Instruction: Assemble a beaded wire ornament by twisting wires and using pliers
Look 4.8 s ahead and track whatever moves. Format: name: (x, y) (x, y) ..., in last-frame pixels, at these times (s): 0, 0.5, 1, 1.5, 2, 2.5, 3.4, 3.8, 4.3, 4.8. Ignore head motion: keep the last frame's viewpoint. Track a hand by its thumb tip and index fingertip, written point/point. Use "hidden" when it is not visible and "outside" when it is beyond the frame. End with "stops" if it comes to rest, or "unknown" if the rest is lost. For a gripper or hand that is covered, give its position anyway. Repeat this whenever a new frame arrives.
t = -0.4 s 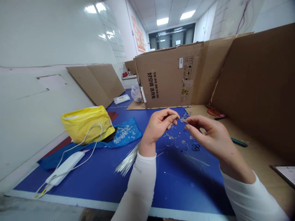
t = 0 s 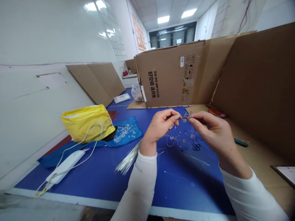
beaded wire ornament: (179, 130) (180, 130) (179, 130) (179, 131) (179, 132) (179, 132) (181, 128) (181, 129) (181, 133) (182, 135)
left hand: (182, 115)/(181, 119) (186, 119)/(183, 119) (185, 117)/(182, 118) (185, 116)/(181, 117) (187, 118)/(180, 118) (185, 118)/(182, 121) (183, 114)/(182, 117) (186, 117)/(178, 118) (188, 123)/(187, 120) (191, 127)/(186, 125)
right hand: (189, 120)/(187, 121) (191, 118)/(192, 126) (189, 118)/(187, 122) (190, 117)/(189, 124) (189, 118)/(188, 124) (188, 118)/(186, 123) (190, 119)/(187, 118) (188, 121)/(185, 122) (187, 123)/(185, 125) (187, 124)/(185, 127)

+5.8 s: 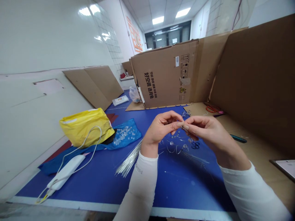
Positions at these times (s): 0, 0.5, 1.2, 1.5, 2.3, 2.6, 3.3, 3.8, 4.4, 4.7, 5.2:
beaded wire ornament: (177, 139) (178, 137) (177, 137) (177, 136) (176, 133) (176, 131) (176, 130) (181, 123) (174, 128) (175, 129) (176, 131)
left hand: (186, 124)/(182, 123) (186, 122)/(182, 122) (185, 120)/(179, 122) (186, 118)/(180, 122) (186, 116)/(180, 123) (182, 114)/(176, 122) (182, 114)/(177, 121) (183, 115)/(177, 123) (178, 111)/(174, 117) (179, 114)/(175, 118) (179, 122)/(176, 122)
right hand: (181, 126)/(184, 133) (182, 124)/(185, 129) (182, 125)/(184, 130) (181, 127)/(186, 130) (184, 124)/(183, 127) (182, 123)/(181, 127) (182, 122)/(179, 125) (183, 122)/(183, 130) (184, 119)/(181, 119) (182, 122)/(180, 122) (183, 123)/(180, 126)

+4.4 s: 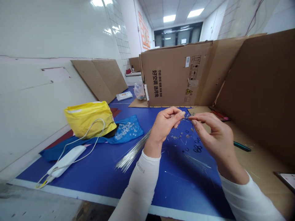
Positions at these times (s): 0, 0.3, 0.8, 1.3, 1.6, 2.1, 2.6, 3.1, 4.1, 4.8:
beaded wire ornament: (182, 129) (182, 130) (183, 132) (187, 140) (190, 149) (188, 148) (187, 147) (185, 140) (184, 135) (181, 136)
left hand: (188, 111)/(182, 117) (189, 114)/(184, 118) (188, 123)/(184, 123) (189, 132)/(182, 132) (188, 139)/(183, 137) (190, 139)/(182, 138) (189, 137)/(182, 137) (191, 127)/(184, 128) (192, 120)/(186, 125) (196, 115)/(187, 125)
right hand: (193, 121)/(189, 120) (191, 123)/(188, 123) (192, 125)/(188, 127) (189, 131)/(189, 136) (188, 137)/(189, 143) (188, 138)/(189, 144) (186, 136)/(188, 142) (187, 133)/(187, 137) (188, 131)/(192, 126) (188, 129)/(190, 127)

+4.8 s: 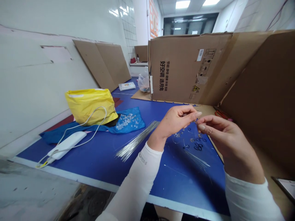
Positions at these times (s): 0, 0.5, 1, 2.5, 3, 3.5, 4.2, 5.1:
beaded wire ornament: (188, 132) (188, 134) (189, 138) (189, 137) (188, 138) (191, 135) stops
left hand: (209, 112)/(196, 122) (207, 113)/(194, 121) (209, 119)/(198, 123) (201, 125)/(199, 126) (199, 127)/(198, 127) (200, 123)/(195, 124) (203, 123)/(195, 122) (197, 120)/(191, 119)
right hand: (198, 126)/(198, 124) (199, 122)/(197, 120) (198, 121)/(199, 126) (201, 121)/(203, 124) (201, 121)/(203, 125) (204, 119)/(204, 122) (206, 118)/(204, 123) (207, 122)/(201, 128)

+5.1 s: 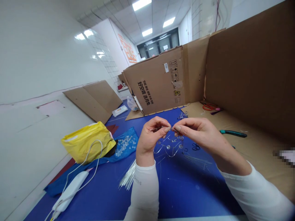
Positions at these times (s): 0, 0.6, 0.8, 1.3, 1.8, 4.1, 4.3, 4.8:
beaded wire ornament: (171, 142) (175, 148) (175, 148) (174, 148) (173, 148) (189, 181) (186, 186) (176, 168)
green-handled pliers: (227, 133) (227, 133) (227, 133) (227, 133) (227, 133) (223, 133) (231, 125) (197, 125)
left hand: (170, 127)/(168, 127) (177, 134)/(173, 132) (178, 135)/(173, 133) (177, 135)/(173, 133) (176, 135)/(172, 132) (192, 167)/(189, 163) (188, 174)/(186, 169) (175, 154)/(173, 151)
right hand: (175, 127)/(174, 134) (174, 135)/(177, 139) (174, 134)/(178, 140) (173, 135)/(178, 140) (172, 135)/(178, 139) (221, 139)/(228, 132) (226, 132)/(228, 128) (190, 124)/(191, 124)

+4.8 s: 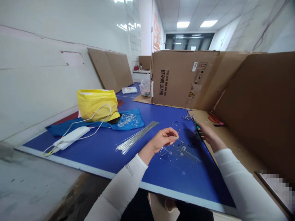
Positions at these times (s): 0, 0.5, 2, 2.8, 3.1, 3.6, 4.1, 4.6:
beaded wire ornament: (175, 149) (171, 144) (173, 141) (179, 143) (178, 143) (170, 135) stops
green-handled pliers: (198, 128) (195, 129) (196, 147) (202, 154) (203, 156) (202, 158) stops
left hand: (180, 137)/(176, 137) (173, 133)/(170, 133) (176, 134)/(174, 135) (175, 143)/(179, 147) stops
right hand: (193, 125)/(193, 126) (193, 127)/(191, 130) (195, 149)/(192, 144) (203, 158)/(199, 146) (205, 160)/(200, 148) (201, 162)/(197, 150) stops

